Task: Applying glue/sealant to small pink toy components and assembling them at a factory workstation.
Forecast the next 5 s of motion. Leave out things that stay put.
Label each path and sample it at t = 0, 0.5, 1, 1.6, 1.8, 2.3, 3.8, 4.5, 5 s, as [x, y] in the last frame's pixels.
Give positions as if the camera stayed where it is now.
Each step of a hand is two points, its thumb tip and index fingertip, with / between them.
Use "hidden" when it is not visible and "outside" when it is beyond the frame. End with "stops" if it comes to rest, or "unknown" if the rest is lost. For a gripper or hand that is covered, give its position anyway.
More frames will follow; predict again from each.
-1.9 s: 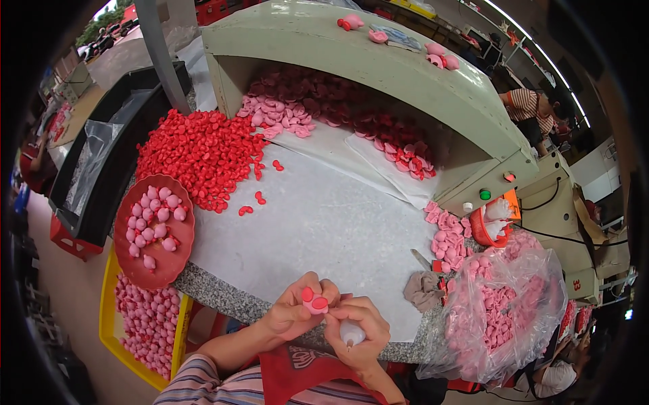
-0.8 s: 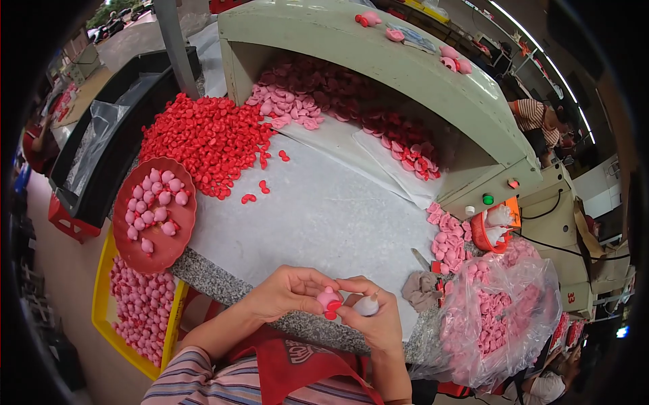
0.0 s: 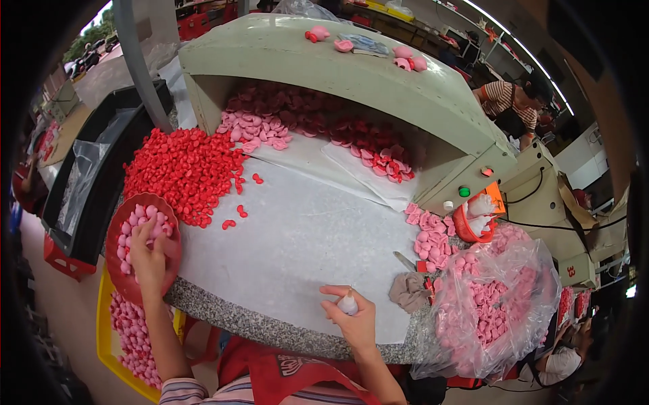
small white glue bottle: [348, 304] [354, 317] [374, 321] [354, 318] [355, 317] [373, 330] [363, 362] stops
round pink toy with red feet: [207, 271] [161, 246] stops
pink toy half-shell with red feet: hidden hidden [355, 154] [320, 301] [327, 296] [329, 305] [327, 316] stops
left hand: [163, 234]/[157, 214] [363, 161]/[354, 149] [359, 162]/[350, 151] [309, 301]/[320, 275] [311, 301]/[326, 280] [308, 297]/[329, 287] [306, 305]/[327, 296] stops
right hand: [322, 305]/[324, 289] [329, 315]/[331, 305] [353, 316]/[356, 307] [325, 317]/[329, 295] [324, 312]/[332, 298] [361, 337]/[378, 317] [350, 358]/[365, 343] stops

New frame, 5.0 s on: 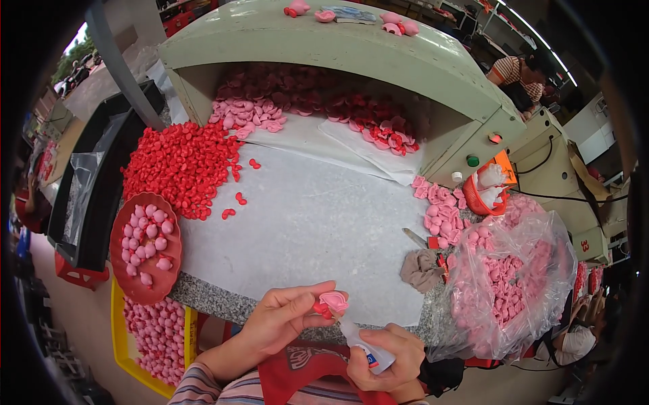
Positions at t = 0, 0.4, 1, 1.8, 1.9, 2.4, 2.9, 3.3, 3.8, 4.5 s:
small white glue bottle: [369, 350] [370, 351] [369, 351] [375, 344] [377, 345] [382, 342] [380, 341] [376, 342] [371, 347] [369, 354]
pink toy half-shell with red feet: [332, 304] [331, 303] [331, 302] [329, 301] [329, 301] [324, 296] stops
right hand: [359, 344]/[370, 331] [360, 346]/[372, 332] [355, 344]/[368, 330] [365, 339]/[378, 325] [367, 339]/[380, 325] [371, 336]/[385, 322] [369, 336]/[385, 321] [367, 337]/[380, 322] [362, 341]/[374, 328] [356, 348]/[371, 332]

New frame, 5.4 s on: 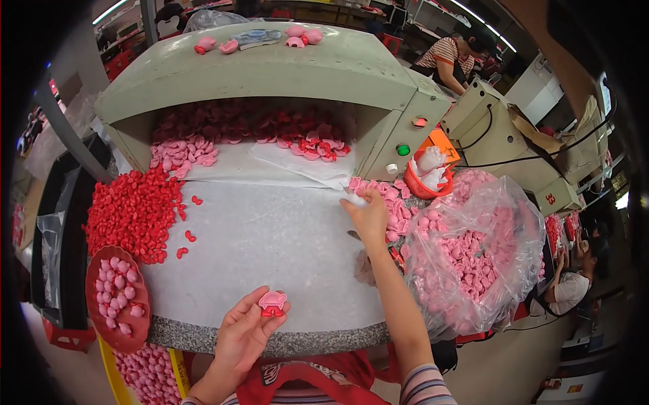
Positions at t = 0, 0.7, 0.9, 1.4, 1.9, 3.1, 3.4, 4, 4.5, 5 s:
small white glue bottle: [358, 201] [357, 201] [347, 231] [374, 211] [380, 265] [347, 161] [359, 197] [358, 256] [359, 268] [371, 202]
pink toy half-shell with red feet: [272, 303] [262, 297] [261, 295] [263, 296] [276, 293] [252, 280] [244, 282] [285, 303] [260, 281] [252, 294]
plain pink toy half-shell: hidden hidden hidden hidden hidden hidden hidden [335, 250] [329, 276] [329, 276]
crumpled gray-brown rag: [365, 269] [365, 269] [365, 269] [365, 269] [369, 275] [384, 279] stops
left hand: [254, 304]/[264, 286] [246, 300]/[258, 283] [242, 297]/[253, 280] [245, 297]/[255, 280] [262, 293]/[271, 280] [235, 283]/[245, 268] [227, 283]/[238, 270] [268, 302]/[278, 292] [247, 286]/[257, 271] [240, 298]/[247, 279]
right hand: [347, 203]/[360, 195] [356, 205]/[367, 198] [336, 236]/[341, 230] [364, 215]/[370, 204] [374, 264]/[379, 254] [343, 162]/[345, 147] [347, 202]/[350, 195] [340, 253]/[343, 253] [345, 269]/[350, 264] [364, 208]/[369, 192]

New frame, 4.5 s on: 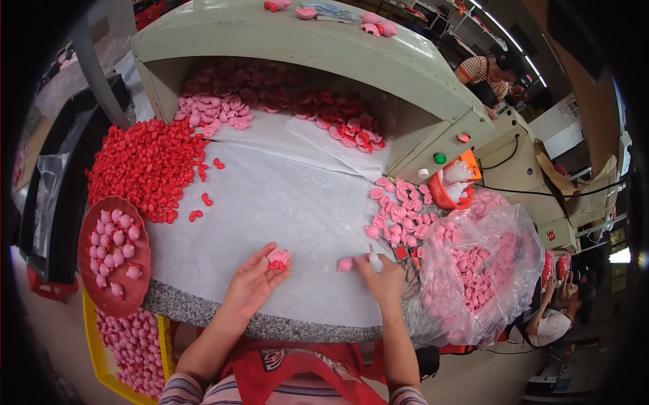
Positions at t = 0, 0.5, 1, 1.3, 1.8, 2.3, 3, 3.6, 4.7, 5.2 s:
small white glue bottle: [375, 262] [395, 201] [362, 274] [358, 269] [353, 319] [348, 324] [346, 331] [345, 333] [333, 339] [347, 324]
pink toy half-shell with red feet: [279, 259] [268, 271] [285, 274] [308, 280] [312, 287] [316, 299] [320, 302] [321, 300] [312, 301] [311, 314]
plain pink toy half-shell: [345, 265] [345, 265] [348, 266] [346, 264] [324, 295] [322, 300] [324, 304] [324, 303] [316, 303] [312, 318]
left hand: [264, 263]/[276, 248] [254, 274]/[263, 255] [266, 272]/[281, 257] [288, 276]/[304, 265] [295, 293]/[307, 272] [300, 305]/[312, 284] [306, 312]/[318, 291] [309, 312]/[319, 293] [312, 313]/[316, 300] [302, 321]/[303, 309]
right hand: [362, 261]/[366, 257] [388, 205]/[394, 191] [352, 272]/[355, 262] [349, 265]/[353, 258] [327, 306]/[333, 288] [323, 309]/[331, 294] [322, 312]/[334, 301] [323, 312]/[332, 302] [318, 323]/[326, 304] [310, 328]/[331, 312]

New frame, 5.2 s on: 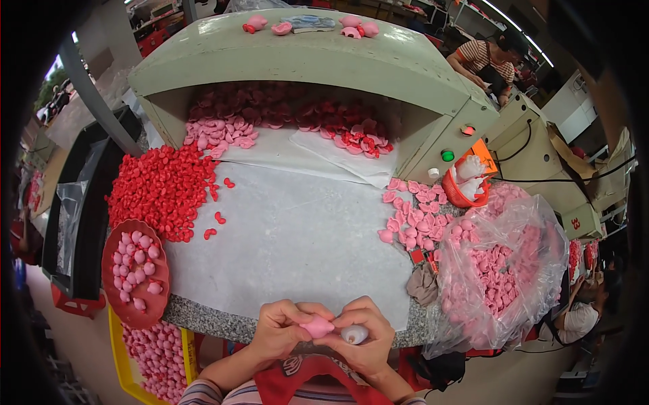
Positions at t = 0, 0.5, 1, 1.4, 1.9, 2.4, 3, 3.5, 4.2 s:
small white glue bottle: [353, 334] [346, 324] [342, 320] [339, 325] [338, 334] [339, 329] [334, 335] [350, 310] hidden
pink toy half-shell with red feet: [316, 325] [311, 316] [316, 302] [316, 309] [316, 315] [316, 313] [309, 318] [311, 308] [303, 296]
plain pink toy half-shell: [318, 328] [310, 318] [309, 302] [309, 308] [309, 312] [309, 312] [303, 315] [306, 313] [300, 298]
left hand: [307, 331]/[308, 320] [311, 329]/[315, 304] [293, 297]/[314, 287] [298, 311]/[316, 292] [301, 316]/[319, 303] [312, 324]/[322, 304] [302, 328]/[315, 316] [292, 308]/[318, 305] [299, 299]/[303, 289]
right hand: [317, 339]/[337, 322] [314, 329]/[328, 312] [310, 316]/[334, 298] [314, 322]/[330, 304] [326, 328]/[329, 312] [329, 326]/[330, 310] [313, 333]/[323, 318] [325, 317]/[322, 295] [316, 312]/[323, 307]

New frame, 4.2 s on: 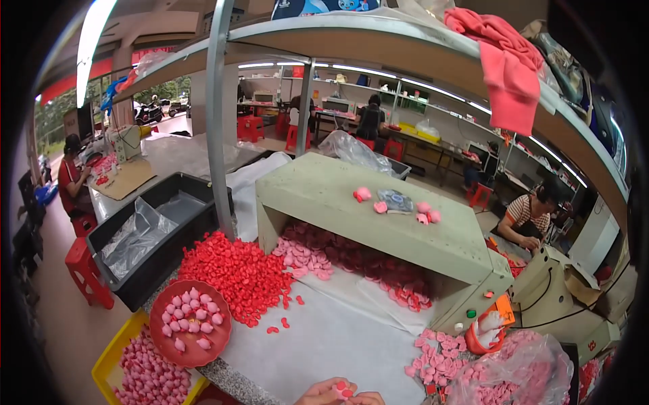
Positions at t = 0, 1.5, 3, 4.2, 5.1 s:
pink toy half-shell with red feet: [343, 390] [350, 389] [362, 404] [351, 404] outside
plain pink toy half-shell: [340, 391] [346, 393] [358, 402] [347, 403] [360, 404]
left hand: [339, 391]/[344, 386] [341, 388]/[354, 387] [351, 401]/[359, 386] outside/[352, 397] outside/[357, 402]
right hand: [348, 403]/[355, 400] [351, 402]/[358, 399] outside/[366, 393] outside/[358, 397] outside/[368, 398]

